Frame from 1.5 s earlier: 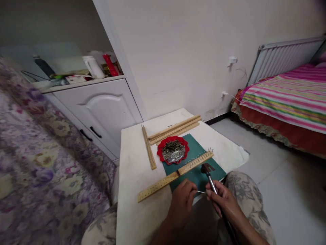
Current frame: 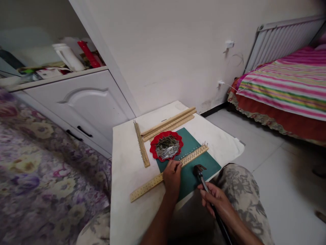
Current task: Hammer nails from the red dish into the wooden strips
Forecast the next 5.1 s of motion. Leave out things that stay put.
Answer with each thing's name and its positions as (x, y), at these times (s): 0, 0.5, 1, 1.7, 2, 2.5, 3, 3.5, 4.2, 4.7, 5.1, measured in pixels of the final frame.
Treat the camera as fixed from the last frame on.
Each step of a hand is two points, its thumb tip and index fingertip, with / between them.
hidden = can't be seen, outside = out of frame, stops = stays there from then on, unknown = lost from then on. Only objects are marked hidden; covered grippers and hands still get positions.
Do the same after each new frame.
claw hammer with black grip: (208, 191) (204, 188) (193, 180) (201, 192) (200, 193) (197, 192) (195, 193) (199, 193) (208, 187) (205, 187) (205, 189)
steel nail: hidden hidden hidden hidden hidden hidden hidden (187, 195) (194, 189) (175, 164) (175, 161)
left hand: (180, 164)/(182, 166) (181, 164)/(183, 166) (180, 165)/(183, 167) (179, 169)/(182, 168) (160, 159)/(163, 158) (159, 152)/(162, 153) (158, 152)/(161, 152) (181, 193)/(188, 196) (195, 190)/(194, 190) (176, 167)/(177, 168) (175, 163)/(177, 163)
right hand: (201, 189)/(200, 189) (200, 184)/(197, 186) (189, 176)/(187, 177) (197, 192)/(195, 195) (197, 194)/(196, 199) (193, 193)/(194, 198) (191, 192)/(192, 197) (191, 192)/(193, 191) (199, 188)/(202, 184) (197, 187)/(198, 186) (197, 188)/(199, 188)

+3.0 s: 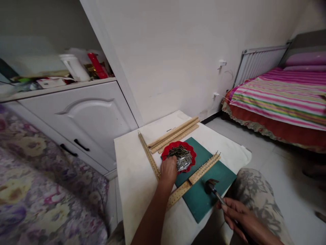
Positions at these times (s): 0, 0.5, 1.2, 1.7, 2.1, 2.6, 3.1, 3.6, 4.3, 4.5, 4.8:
claw hammer with black grip: (224, 204) (230, 203) (238, 196) (232, 196) (232, 198) (229, 197) (215, 187) stops
steel nail: hidden (218, 207) (223, 200) (197, 175) (195, 172) (195, 171) (193, 173) stops
left hand: (174, 162)/(176, 163) (211, 206)/(219, 208) (225, 201)/(223, 201) (199, 177)/(200, 179) (195, 173)/(197, 174) (195, 173)/(197, 174) (194, 175)/(196, 177) stops
right hand: (220, 203)/(221, 209) (222, 204)/(222, 202) (230, 197)/(229, 193) (225, 197)/(224, 196) (225, 198)/(224, 198) (225, 196)/(220, 197) (209, 185)/(206, 187) stops

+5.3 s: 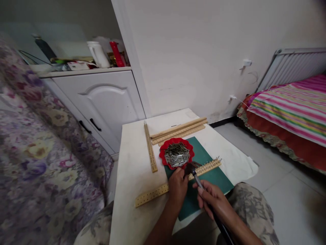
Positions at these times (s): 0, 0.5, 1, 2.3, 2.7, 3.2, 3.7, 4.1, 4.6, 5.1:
claw hammer with black grip: (203, 191) (211, 213) (210, 211) (223, 208) (224, 211) (225, 212) (225, 213) (215, 203) (208, 198) (213, 210)
steel nail: hidden hidden hidden (210, 211) (214, 214) (190, 176) stops
left hand: (186, 175)/(189, 178) (186, 177)/(189, 178) (177, 162)/(179, 164) (209, 209)/(207, 209) (211, 214)/(216, 220) (190, 178)/(191, 179) stops
right hand: (199, 187)/(195, 188) (208, 211)/(206, 215) (206, 211)/(206, 217) (216, 209)/(216, 205) (215, 211)/(215, 206) (216, 209)/(216, 207) (217, 211)/(216, 208) (212, 200)/(206, 199) (203, 194)/(199, 194) (208, 206)/(206, 210)

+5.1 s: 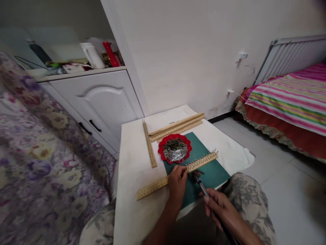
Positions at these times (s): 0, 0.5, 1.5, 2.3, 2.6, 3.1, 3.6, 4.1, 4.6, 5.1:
claw hammer with black grip: (208, 198) (208, 200) hidden (213, 199) (218, 208) (216, 211) (210, 207) (210, 207) (196, 184) (198, 186)
steel nail: hidden hidden hidden (200, 199) (205, 209) (190, 194) (182, 167) stops
left hand: (187, 171)/(189, 172) (175, 156)/(177, 155) (177, 152)/(178, 153) (194, 200)/(197, 206) (202, 209)/(203, 213) (191, 192)/(191, 193) (182, 167)/(184, 168) (182, 167)/(185, 168) stops

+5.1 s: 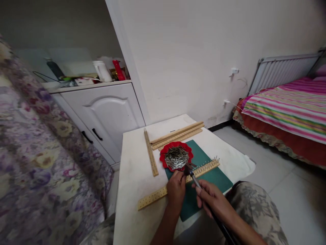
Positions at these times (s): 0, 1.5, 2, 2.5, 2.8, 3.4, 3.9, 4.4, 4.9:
claw hammer with black grip: (201, 191) hidden (216, 214) (221, 216) (220, 218) (218, 216) (212, 205) (202, 195) (211, 205)
steel nail: hidden hidden (205, 220) (209, 216) (187, 193) (187, 177) stops
left hand: (184, 176)/(188, 176) (177, 164)/(178, 166) (203, 222)/(206, 226) (209, 218)/(209, 223) (189, 195)/(190, 197) (187, 178)/(189, 180) (187, 179)/(189, 180) (185, 180)/(187, 183) (186, 180)/(188, 181)

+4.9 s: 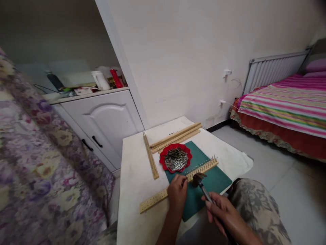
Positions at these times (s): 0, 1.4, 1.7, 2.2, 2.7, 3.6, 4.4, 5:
claw hammer with black grip: (210, 202) (211, 210) (212, 211) (217, 209) (218, 208) (216, 208) (205, 199) (196, 190)
steel nail: hidden hidden (178, 172) (205, 215) (186, 194) (182, 177) (184, 176) (182, 178)
left hand: (185, 180)/(188, 181) (176, 164)/(176, 167) (178, 177)/(181, 178) (202, 217)/(201, 217) (189, 194)/(189, 194) (181, 177)/(184, 178) (182, 177)/(185, 179) (182, 179)/(183, 183)
right hand: (204, 200)/(203, 201) (207, 211)/(205, 216) (207, 212)/(205, 216) (209, 211)/(208, 208) (211, 206)/(210, 208) (209, 208)/(208, 209) (199, 197)/(198, 198) (189, 188)/(189, 189)

